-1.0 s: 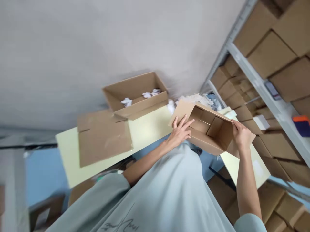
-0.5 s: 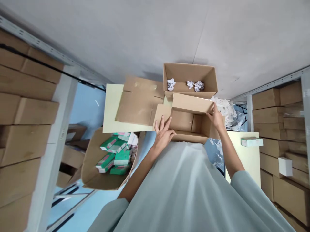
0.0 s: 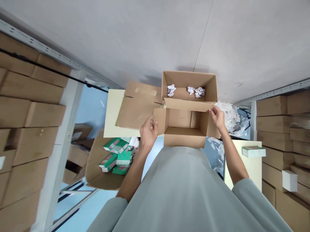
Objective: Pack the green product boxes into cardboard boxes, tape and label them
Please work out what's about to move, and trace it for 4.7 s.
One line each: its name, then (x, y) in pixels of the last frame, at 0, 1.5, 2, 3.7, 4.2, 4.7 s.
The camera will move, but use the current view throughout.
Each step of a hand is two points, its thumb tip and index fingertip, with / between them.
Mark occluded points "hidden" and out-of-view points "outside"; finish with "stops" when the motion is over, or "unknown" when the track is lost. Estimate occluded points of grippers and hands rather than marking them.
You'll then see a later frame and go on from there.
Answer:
crumpled paper ball: (200, 92) hidden (208, 86) (195, 119) stops
crumpled paper ball: (191, 90) (191, 90) (191, 90) (188, 90) (180, 114) (173, 118)
left hand: (156, 122)/(153, 116) (170, 101)/(171, 102) (172, 102)/(172, 101) (171, 101)/(172, 101) (172, 101)/(174, 100) (174, 102)/(169, 88)
right hand: (208, 109)/(208, 110) (195, 94)/(195, 89) (203, 87)/(202, 79) (188, 93)/(186, 89) (177, 120)/(177, 112) (211, 126)/(220, 123)

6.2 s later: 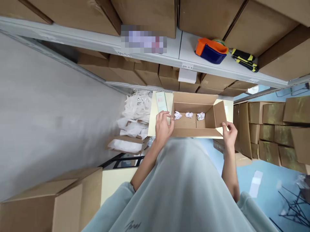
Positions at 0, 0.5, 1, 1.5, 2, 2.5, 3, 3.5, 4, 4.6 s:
small cardboard shipping box: (195, 116) (195, 117) (196, 113) (196, 113) (196, 113) (196, 113) (196, 113) (198, 114) (155, 159) outside
green product box: (161, 102) (161, 102) (160, 103) (195, 117) (194, 113) (193, 106) (199, 115) (199, 119) (159, 165) outside
crumpled paper ball: (201, 116) (202, 110) (202, 110) (202, 110) (202, 110) (202, 110) (202, 110) (203, 110) (169, 139) (97, 206)
crumpled paper ball: (189, 115) (190, 108) (190, 108) (190, 108) (190, 108) (190, 108) (190, 108) (192, 108) (155, 147) (89, 231)
crumpled paper ball: (178, 115) (179, 111) (181, 108) (181, 108) (181, 108) (181, 108) (181, 108) (182, 113) (144, 160) outside
left hand: (171, 118)/(172, 117) (166, 109)/(160, 107) (163, 112)/(158, 109) (181, 123)/(186, 109) (184, 116)/(187, 109) (188, 111)/(185, 105) (182, 115)/(177, 108) (175, 119)/(175, 120) (129, 187)/(130, 189) outside
right hand: (224, 122)/(224, 124) (221, 125)/(223, 126) (226, 123)/(225, 122) (217, 122)/(220, 103) (205, 118)/(202, 110) (202, 109)/(201, 107) (221, 119)/(221, 119) (219, 123)/(218, 124) (182, 153)/(184, 153) outside/(98, 216)

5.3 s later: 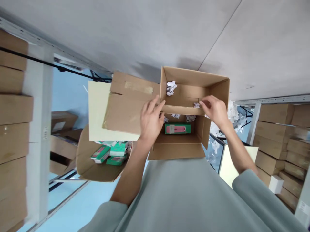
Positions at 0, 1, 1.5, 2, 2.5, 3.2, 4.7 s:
small cardboard shipping box: (179, 131) (180, 133) (179, 132) (181, 132) (184, 134) (182, 132) (192, 154)
green product box: (178, 129) (178, 129) (178, 129) (178, 129) (178, 129) (178, 129) (186, 151)
crumpled paper ball: (190, 119) (190, 119) (190, 119) (190, 119) (190, 119) (190, 119) (201, 146)
crumpled paper ball: (176, 116) (176, 116) (176, 116) (176, 116) (176, 116) (176, 116) (190, 143)
crumpled paper ball: (166, 119) (166, 119) (166, 119) (166, 119) (166, 119) (166, 119) (179, 144)
crumpled paper ball: (197, 105) (193, 129) hidden hidden hidden (182, 120) (194, 142)
crumpled paper ball: (171, 87) (171, 87) (171, 87) (178, 88) (197, 122) (189, 136) (201, 163)
crumpled paper ball: (170, 92) (170, 92) (170, 92) (170, 92) (170, 92) (170, 92) (182, 136)
left hand: (162, 113)/(165, 100) (165, 113)/(163, 102) (161, 115)/(165, 107) (161, 116)/(165, 107) (163, 115)/(159, 103) (161, 135)/(150, 124) (159, 146)/(157, 143)
right hand: (200, 102)/(200, 102) (196, 131)/(189, 125) (177, 95)/(172, 85) (179, 91)/(181, 88) (203, 128)/(200, 124) (177, 103)/(172, 101) (212, 168)/(210, 170)

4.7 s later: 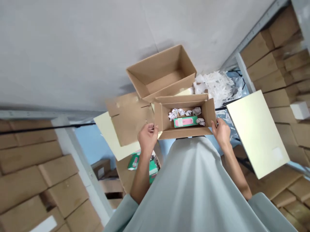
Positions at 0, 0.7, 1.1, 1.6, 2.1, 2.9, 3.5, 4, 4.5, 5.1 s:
small cardboard shipping box: (185, 117) (273, 134) (288, 138) (279, 134) (284, 134) (272, 132) (278, 130) stops
green product box: (186, 122) (263, 136) (282, 139) (274, 136) hidden hidden hidden hidden hidden hidden
crumpled paper ball: (197, 111) (271, 138) (288, 143) hidden hidden hidden hidden hidden hidden hidden
crumpled paper ball: (182, 112) (271, 129) (290, 133) hidden hidden hidden hidden hidden hidden hidden
crumpled paper ball: (171, 116) (269, 125) (290, 128) hidden hidden hidden hidden hidden hidden hidden
crumpled paper ball: (189, 113) (263, 132) (280, 136) hidden hidden hidden hidden hidden hidden hidden
crumpled paper ball: (201, 122) (276, 148) (291, 151) hidden hidden hidden hidden hidden hidden hidden
crumpled paper ball: (175, 112) (300, 132) outside hidden hidden hidden hidden hidden hidden hidden
left hand: (157, 126)/(156, 126) (256, 120)/(253, 119) (274, 123)/(272, 121) (262, 129)/(271, 121) (275, 123)/(292, 118) (272, 120)/(268, 122) outside outside outside outside
right hand: (213, 122)/(214, 125) (281, 156)/(276, 158) (294, 158)/(286, 157) (275, 153)/(278, 148) (281, 146)/(303, 149) (272, 143)/(275, 139) outside outside outside outside

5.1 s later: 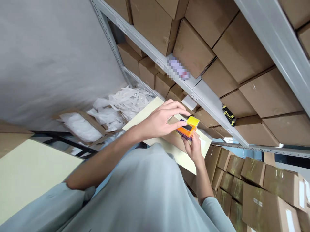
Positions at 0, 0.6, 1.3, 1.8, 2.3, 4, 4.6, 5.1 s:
small cardboard shipping box: (175, 135) (175, 135) (175, 135) (175, 135) (177, 134) (182, 136) (189, 140) (184, 135)
orange and blue tape dispenser: (188, 128) (198, 140) (181, 148) (179, 133) (178, 133) (203, 147) (214, 101) (214, 100)
left hand: (186, 122)/(190, 117) (179, 147)/(186, 145) (161, 130)/(161, 131) (163, 124)/(163, 124) (166, 126)/(163, 124) (174, 126)/(170, 122) (213, 118)/(218, 108) (174, 128)/(168, 120)
right hand: (183, 138)/(183, 131) (196, 148)/(191, 147) (183, 154)/(187, 155) (178, 133)/(187, 139) (177, 134)/(183, 139) (202, 147)/(202, 150) (216, 108)/(215, 104) (193, 133)/(202, 129)

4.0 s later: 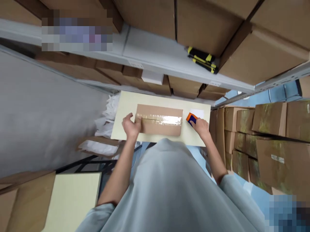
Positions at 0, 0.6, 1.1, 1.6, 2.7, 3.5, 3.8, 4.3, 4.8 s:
small cardboard shipping box: (159, 121) (154, 126) (150, 122) (161, 121) (148, 120) (145, 118) (146, 113) stops
orange and blue tape dispenser: (193, 120) (159, 49) (162, 47) (162, 47) (162, 47) (155, 49) (155, 132) (170, 152) (178, 161)
left hand: (141, 116)/(137, 112) (171, 79)/(169, 57) (143, 117)/(135, 110) (146, 118)/(140, 112) (121, 133)/(126, 125) (125, 136)/(127, 126) (151, 150)/(150, 145) (165, 165)/(165, 159) (164, 185)/(162, 173)
right hand: (191, 121)/(194, 123) (167, 59)/(167, 54) (164, 112)/(175, 102) (179, 120)/(186, 118) unknown

